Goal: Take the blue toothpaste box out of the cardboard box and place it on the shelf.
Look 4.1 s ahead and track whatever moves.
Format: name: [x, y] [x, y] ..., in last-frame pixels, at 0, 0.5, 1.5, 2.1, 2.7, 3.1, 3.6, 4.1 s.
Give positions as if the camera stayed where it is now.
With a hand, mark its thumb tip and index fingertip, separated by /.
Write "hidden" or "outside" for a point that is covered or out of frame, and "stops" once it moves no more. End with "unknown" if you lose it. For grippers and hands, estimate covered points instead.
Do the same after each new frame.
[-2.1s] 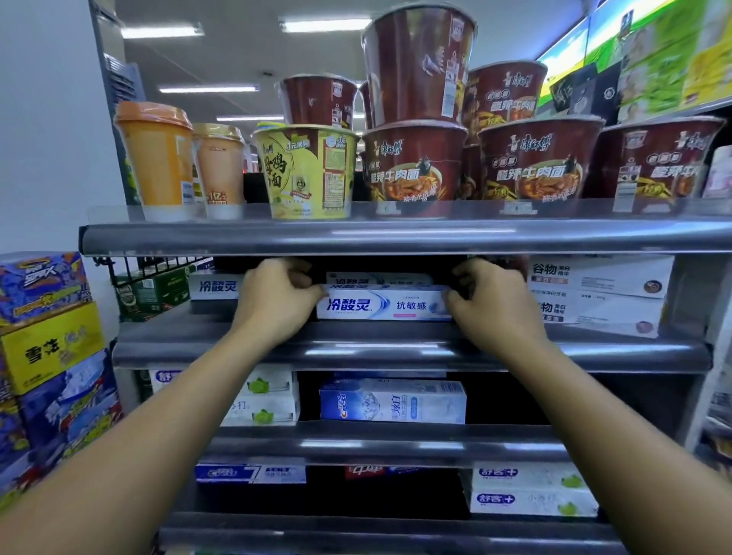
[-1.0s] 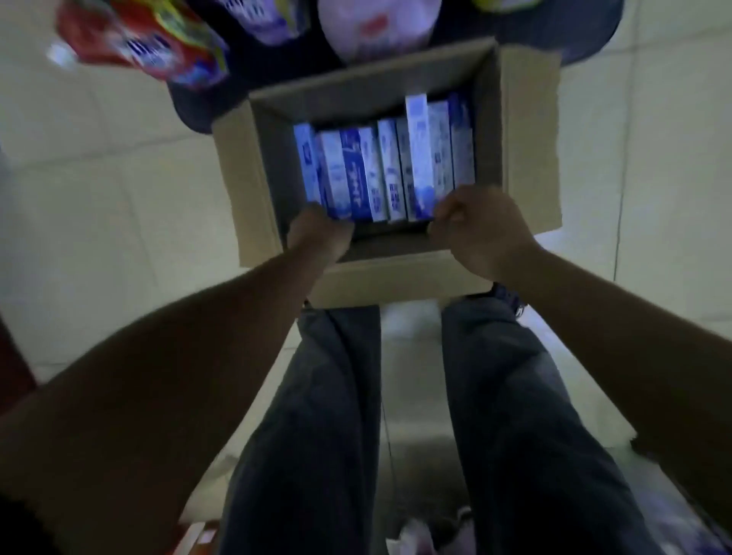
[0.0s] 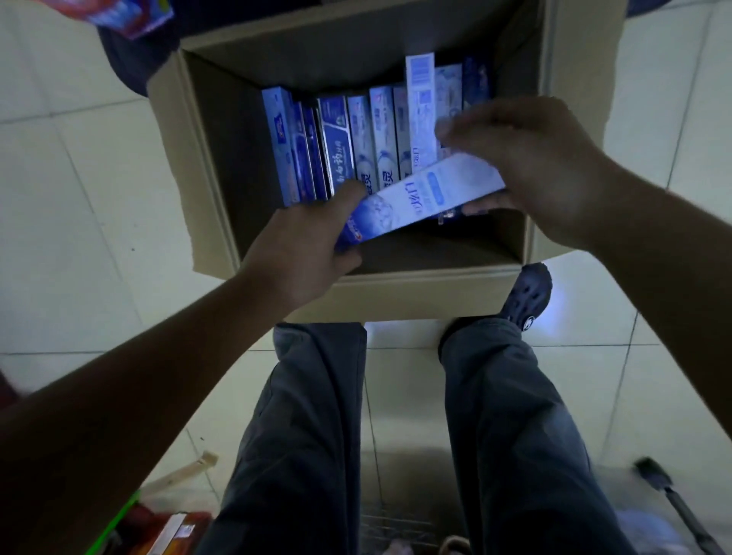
light blue Crest whitening toothpaste box: [421, 197] [567, 178] hidden hidden hidden hidden hidden hidden
left hand: [357, 251]/[357, 198] [461, 197]/[407, 175] unknown
right hand: [435, 131]/[450, 138] [587, 188]/[611, 189] unknown

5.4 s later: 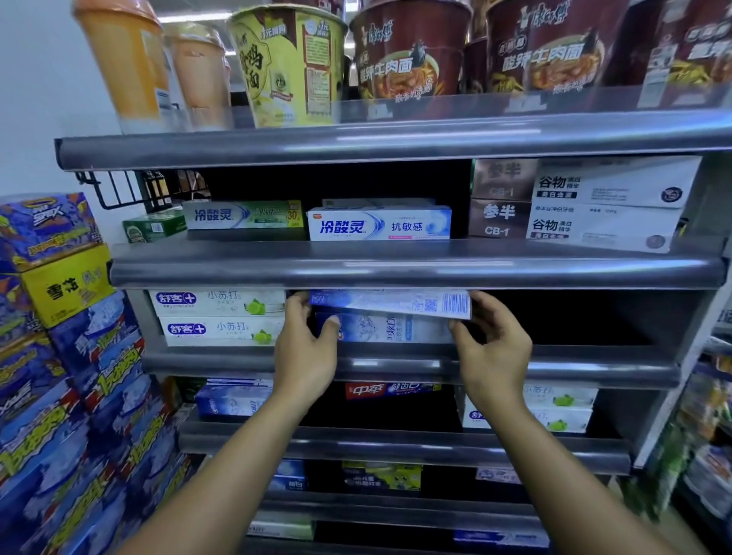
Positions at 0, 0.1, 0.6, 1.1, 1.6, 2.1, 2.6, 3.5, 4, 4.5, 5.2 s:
light blue Crest whitening toothpaste box: [389, 328] [389, 328] [392, 328] [392, 313] stops
left hand: [333, 316]/[316, 293] [336, 308]/[323, 296] [335, 303]/[321, 302] [337, 297]/[323, 310] [342, 488]/[338, 465] outside outside outside unknown
right hand: [452, 322]/[466, 292] [452, 316]/[469, 291] [442, 316]/[459, 309] [437, 299]/[458, 305] [460, 461]/[462, 445] outside outside outside outside outside outside

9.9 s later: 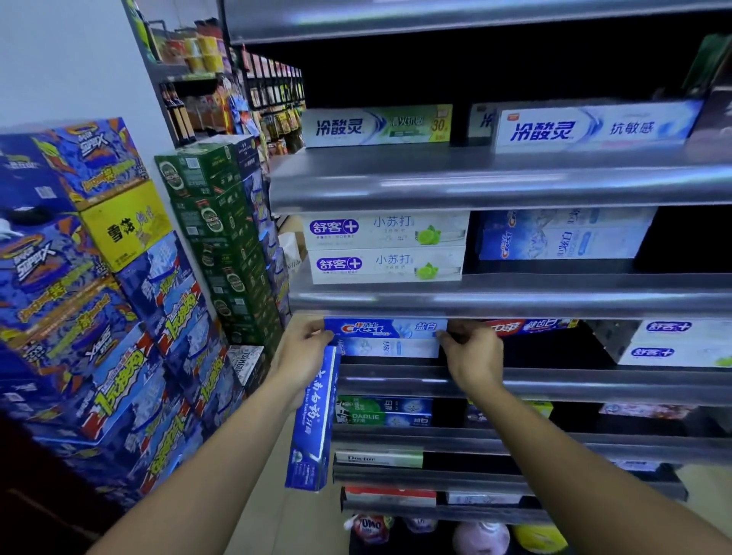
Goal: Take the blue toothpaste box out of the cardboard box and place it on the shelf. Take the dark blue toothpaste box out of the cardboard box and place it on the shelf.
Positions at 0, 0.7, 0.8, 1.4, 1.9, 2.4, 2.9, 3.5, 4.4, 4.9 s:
dark blue Yunnan Baiyao toothpaste box: [313, 417] [477, 396] [531, 381] [724, 346] [615, 370] [710, 317] outside outside hidden hidden
two-tone blue Crest toothpaste box: [385, 328] [424, 328] stops
left hand: [329, 331]/[336, 328] [378, 312]/[379, 327] [401, 301]/[408, 320] [555, 351]/[532, 338] [508, 371]/[499, 353] [569, 329]/[535, 303] [730, 252]/[689, 238] [726, 238]/[670, 233] outside outside
right hand: [439, 331]/[443, 329] [483, 470]/[481, 439] [530, 455]/[528, 423] [686, 366]/[697, 329] [606, 369]/[616, 339] [664, 342]/[691, 319] outside outside outside outside

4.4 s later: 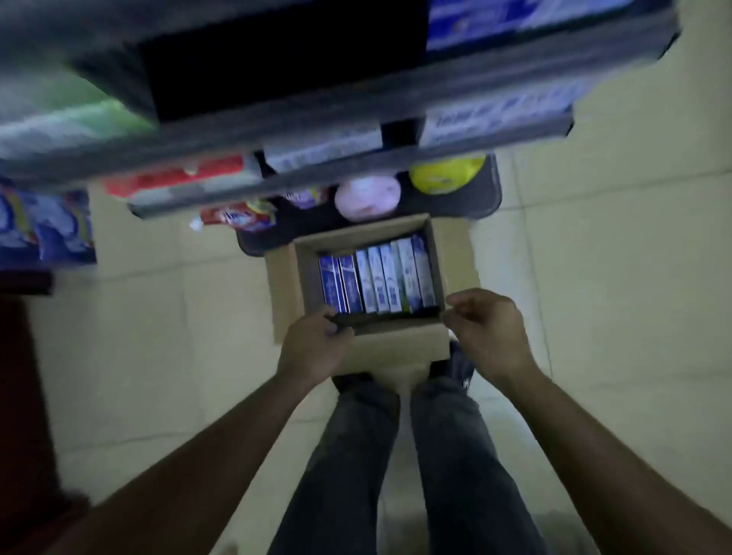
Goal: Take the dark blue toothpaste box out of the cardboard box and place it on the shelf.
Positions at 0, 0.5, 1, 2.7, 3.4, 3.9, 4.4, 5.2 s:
dark blue Yunnan Baiyao toothpaste box: [329, 283] [332, 278] [332, 272] [394, 293] [370, 279] outside hidden hidden
dark blue Yunnan Baiyao toothpaste box: [350, 283] [350, 283] [350, 283] [354, 292] [319, 284] outside hidden hidden
left hand: [350, 330]/[346, 323] [351, 302]/[327, 298] [348, 296]/[330, 294] [350, 286]/[345, 260] [323, 286]/[307, 262] outside unknown
right hand: [446, 317]/[444, 310] [406, 307]/[400, 306] [395, 310]/[390, 306] [403, 294]/[409, 283] [380, 280]/[378, 249] outside unknown

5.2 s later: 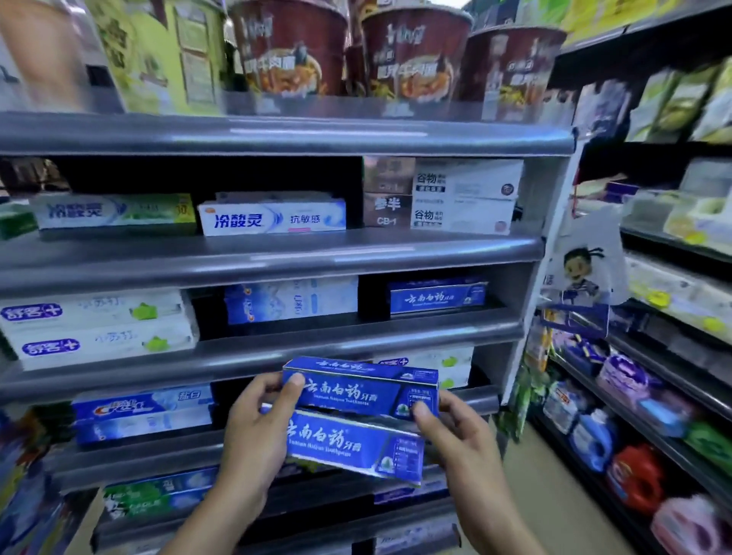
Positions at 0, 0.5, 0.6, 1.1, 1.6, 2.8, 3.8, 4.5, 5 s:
dark blue Yunnan Baiyao toothpaste box: [349, 443] [437, 399] [445, 393] [442, 353] [436, 347] [461, 313] [439, 305] [440, 306] [446, 304]
dark blue Yunnan Baiyao toothpaste box: [360, 389] [453, 319] [454, 306] [442, 276] stops
left hand: [297, 375]/[299, 386] [397, 324]/[396, 321] [405, 320]/[409, 308] [416, 293]/[405, 294] [409, 291]/[396, 298] [402, 323]/[395, 298] [410, 305]/[380, 282] [407, 309]/[383, 284] [402, 312]/[379, 279]
right hand: [419, 408]/[411, 397] [504, 321]/[515, 308] [503, 309]/[511, 298] [487, 270]/[488, 275] [486, 287]/[489, 273] [500, 319]/[521, 293] [470, 300]/[474, 285] [488, 287]/[484, 279] [485, 304]/[495, 275]

